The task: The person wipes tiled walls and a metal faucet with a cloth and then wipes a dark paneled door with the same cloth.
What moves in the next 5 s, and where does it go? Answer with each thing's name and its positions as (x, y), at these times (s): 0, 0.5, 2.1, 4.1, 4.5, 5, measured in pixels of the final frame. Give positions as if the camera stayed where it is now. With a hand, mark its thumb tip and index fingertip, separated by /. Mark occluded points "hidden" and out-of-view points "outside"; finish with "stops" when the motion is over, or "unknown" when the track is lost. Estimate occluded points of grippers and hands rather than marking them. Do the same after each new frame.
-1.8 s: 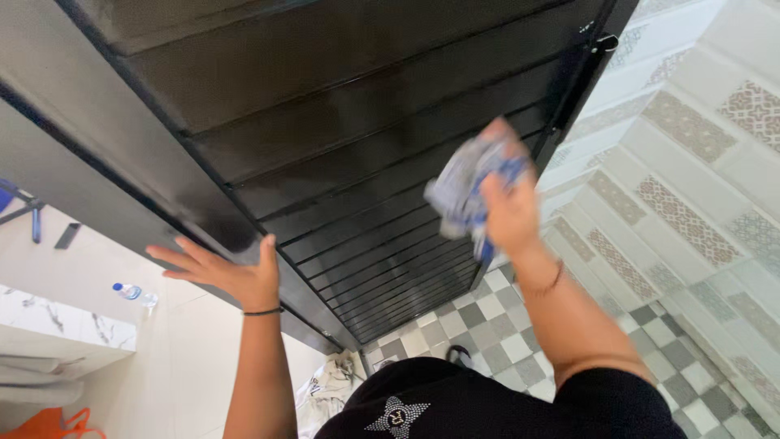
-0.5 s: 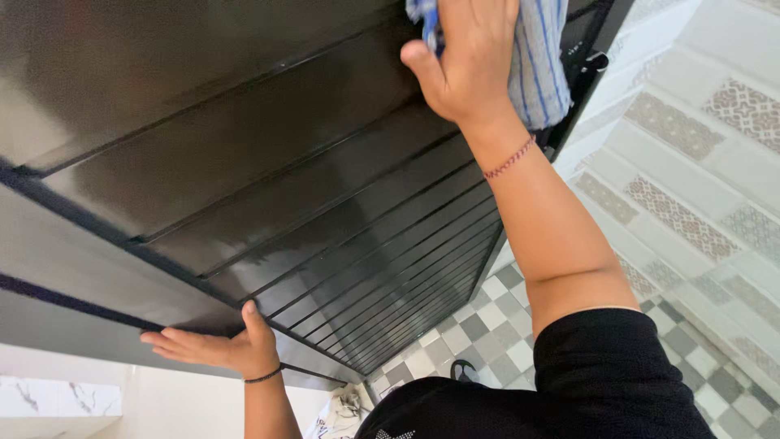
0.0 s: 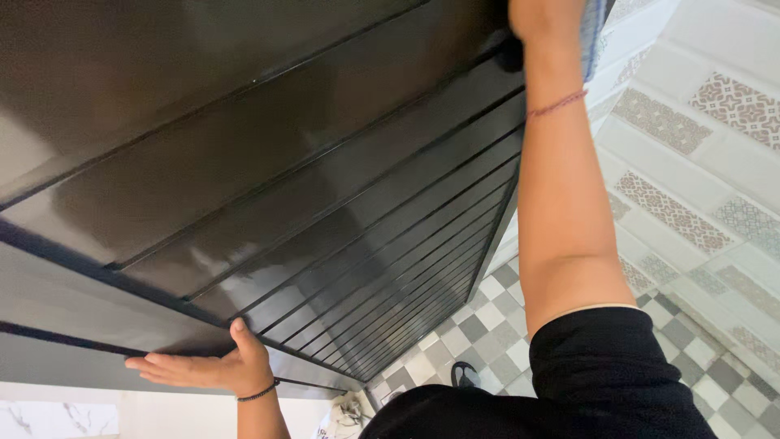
blue and gray striped cloth: hidden hidden (397, 64) (548, 24) (425, 228) (416, 208)
left hand: (237, 322)/(149, 357) (240, 317)/(153, 353) (226, 334)/(137, 374) (233, 338)/(154, 369) (229, 339)/(143, 377) (221, 346)/(134, 388)

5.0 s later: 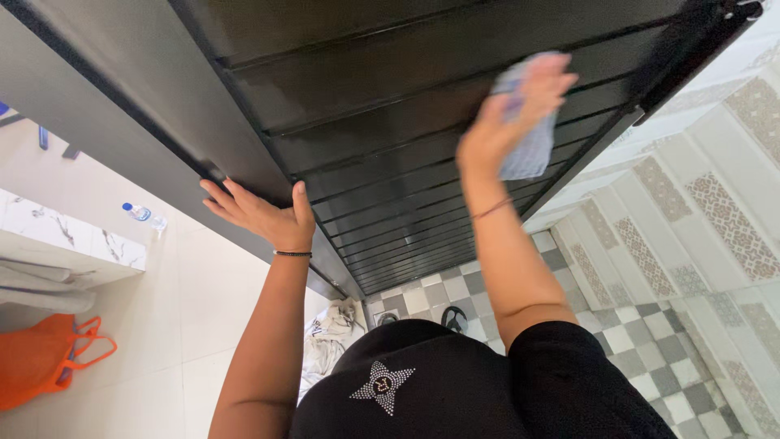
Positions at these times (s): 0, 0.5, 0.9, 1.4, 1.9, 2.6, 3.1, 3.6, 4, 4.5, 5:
blue and gray striped cloth: (528, 119) (542, 117) (372, 155) (575, 58) (485, 101) (539, 296) outside (711, 362) (673, 250) (725, 195) outside
left hand: (298, 180)/(225, 178) (305, 184)/(234, 180) (300, 188)/(228, 183) (308, 180)/(238, 172) (310, 172)/(239, 164) (320, 181)/(255, 182) (741, 421)/(749, 364) (701, 365)/(700, 352) (675, 251)/(667, 240) (723, 196)/(720, 172) outside
right hand: (499, 96)/(546, 67) (495, 110)/(503, 79) (304, 158)/(278, 139) (515, 46)/outside (406, 105)/(409, 71) (580, 276)/(559, 269) outside outside outside outside outside

